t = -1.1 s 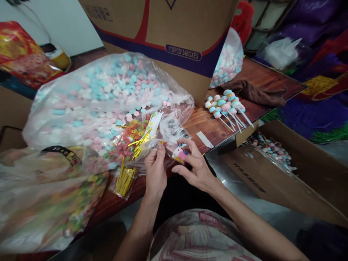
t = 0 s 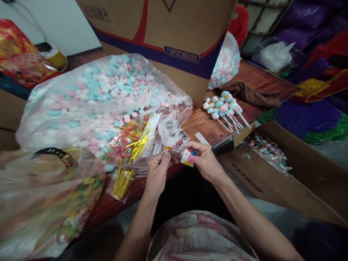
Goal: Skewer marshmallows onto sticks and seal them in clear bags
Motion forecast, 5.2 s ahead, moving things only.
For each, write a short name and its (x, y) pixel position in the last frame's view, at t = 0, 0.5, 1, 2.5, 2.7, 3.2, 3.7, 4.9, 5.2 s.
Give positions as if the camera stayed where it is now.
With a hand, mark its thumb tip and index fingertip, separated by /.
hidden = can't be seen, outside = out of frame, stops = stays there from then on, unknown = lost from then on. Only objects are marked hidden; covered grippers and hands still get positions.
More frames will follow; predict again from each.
clear printed candy bag: (173, 153) (176, 154) (175, 151) (179, 139) (165, 138) (164, 138) (161, 137) (162, 139) (166, 140)
pastel marshmallow skewer: hidden hidden hidden hidden hidden (231, 105) (195, 137) (193, 142) (189, 144)
right hand: (180, 155)/(180, 150) (184, 150)/(179, 152) (188, 153)/(184, 150) (207, 128)/(203, 134) (230, 115)/(230, 115) (235, 120)/(229, 122) (221, 144)/(216, 146) (220, 149)/(215, 151) (216, 149)/(211, 153)

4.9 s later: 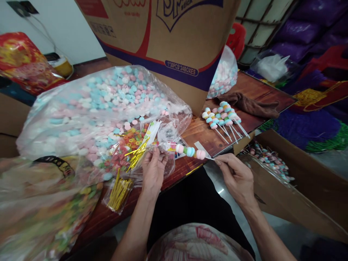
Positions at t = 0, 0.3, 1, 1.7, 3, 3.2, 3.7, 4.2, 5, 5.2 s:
clear printed candy bag: (161, 149) (165, 150) (164, 147) (165, 153) (163, 158) (160, 158) (160, 154) (165, 148) (161, 149) (154, 156)
pastel marshmallow skewer: (191, 152) (188, 155) (175, 163) (172, 160) (170, 163) (169, 164) (166, 159) (167, 152) (162, 152) (155, 158)
left hand: (158, 146)/(158, 149) (165, 147)/(163, 147) (163, 143)/(169, 146) (165, 142)/(169, 146) (161, 145)/(167, 149) (157, 145)/(163, 151) (166, 150)/(170, 156) (174, 158)/(175, 157) (169, 167)/(171, 174) unknown
right hand: (219, 160)/(214, 163) (214, 161)/(210, 164) (190, 178)/(188, 185) (186, 172)/(184, 181) (184, 174)/(181, 181) (187, 176)/(184, 182) (180, 173)/(176, 177) (178, 168)/(174, 173) (174, 171)/(176, 182) (171, 174)/(173, 185)

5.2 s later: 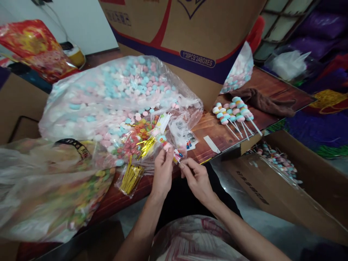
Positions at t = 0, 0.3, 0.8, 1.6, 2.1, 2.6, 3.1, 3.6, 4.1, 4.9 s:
clear printed candy bag: (165, 145) (165, 145) (119, 151) (127, 142) (160, 136) (170, 136) (178, 140) (173, 137) (169, 143) (258, 138)
pastel marshmallow skewer: (166, 146) (166, 147) (122, 154) (128, 146) (160, 141) (169, 142) (176, 144) (173, 142) (170, 147) (257, 143)
gold twist tie: hidden hidden hidden (145, 141) (159, 153) (164, 151) (173, 156) (176, 156) (179, 158) (255, 157)
right hand: (182, 163)/(183, 173) (178, 162)/(180, 168) (139, 167)/(144, 178) (148, 135)/(151, 135) (165, 152)/(165, 154) (171, 152)/(171, 157) (175, 154)/(178, 158) (181, 154)/(174, 156) (181, 155)/(176, 159) (257, 162)/(251, 168)

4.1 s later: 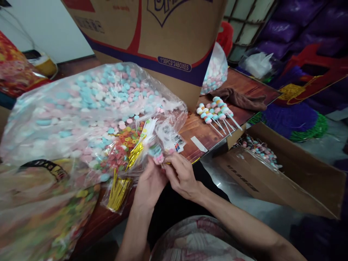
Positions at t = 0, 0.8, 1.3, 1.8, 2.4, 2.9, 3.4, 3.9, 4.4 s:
clear printed candy bag: (155, 150) (237, 134) hidden hidden hidden hidden hidden hidden hidden
pastel marshmallow skewer: (157, 154) (237, 139) hidden hidden hidden hidden hidden hidden hidden
gold twist tie: (166, 164) (237, 152) hidden hidden hidden hidden hidden hidden hidden
clear printed candy bag: hidden hidden (170, 139) (169, 141) (177, 145) (173, 155) (172, 155) (174, 156) (169, 156)
left hand: (155, 153)/(164, 154) (199, 146)/(200, 147) (169, 141)/(165, 130) (167, 137)/(167, 139) (175, 151)/(182, 153) (181, 153)/(180, 154) (173, 151)/(173, 152) (174, 151)/(171, 147) (171, 151)/(164, 147)
right hand: (168, 161)/(164, 165) (239, 157)/(235, 163) (200, 151)/(195, 151) (181, 153)/(178, 152) (188, 149)/(189, 154) (191, 151)/(194, 162) (190, 151)/(193, 161) (180, 155)/(184, 161) (183, 149)/(187, 163)

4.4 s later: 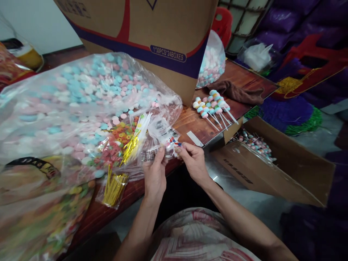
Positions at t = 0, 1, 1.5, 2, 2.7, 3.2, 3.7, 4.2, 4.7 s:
clear printed candy bag: (163, 152) (164, 151) (164, 153) (161, 153) (165, 154) (165, 155) (168, 154) (172, 152) (166, 155)
right hand: (178, 145)/(182, 158) (182, 147)/(181, 142) (179, 145)/(181, 153) (185, 142)/(183, 155) (167, 166)/(166, 158) (165, 164)/(165, 163) (169, 161)/(167, 156) (169, 157)/(167, 157) (165, 166)/(165, 163)

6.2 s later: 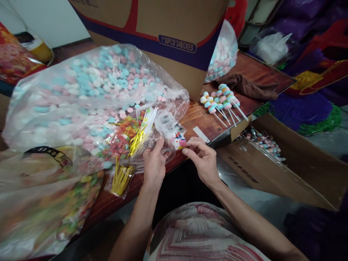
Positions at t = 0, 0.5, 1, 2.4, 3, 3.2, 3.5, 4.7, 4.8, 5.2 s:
clear printed candy bag: (166, 145) (165, 144) (166, 145) (171, 141) (174, 138) (170, 134) (165, 134) (162, 136) stops
pastel marshmallow skewer: hidden hidden hidden hidden hidden hidden (222, 100) (187, 140) (185, 140) (175, 143)
left hand: (166, 135)/(161, 134) (165, 136)/(162, 136) (166, 136)/(164, 136) (166, 136)/(168, 138) (163, 136)/(164, 137) (162, 133)/(159, 133) (157, 129)/(156, 129) (155, 128)/(154, 131) (156, 129)/(155, 131) (156, 128)/(160, 128)
right hand: (184, 149)/(185, 145) (186, 144)/(187, 140) (181, 149)/(180, 144) (178, 143)/(176, 142) (179, 137)/(177, 144) (184, 130)/(184, 140) (228, 106)/(226, 107) (218, 144)/(214, 149) (215, 144)/(212, 149) (195, 149)/(194, 156)

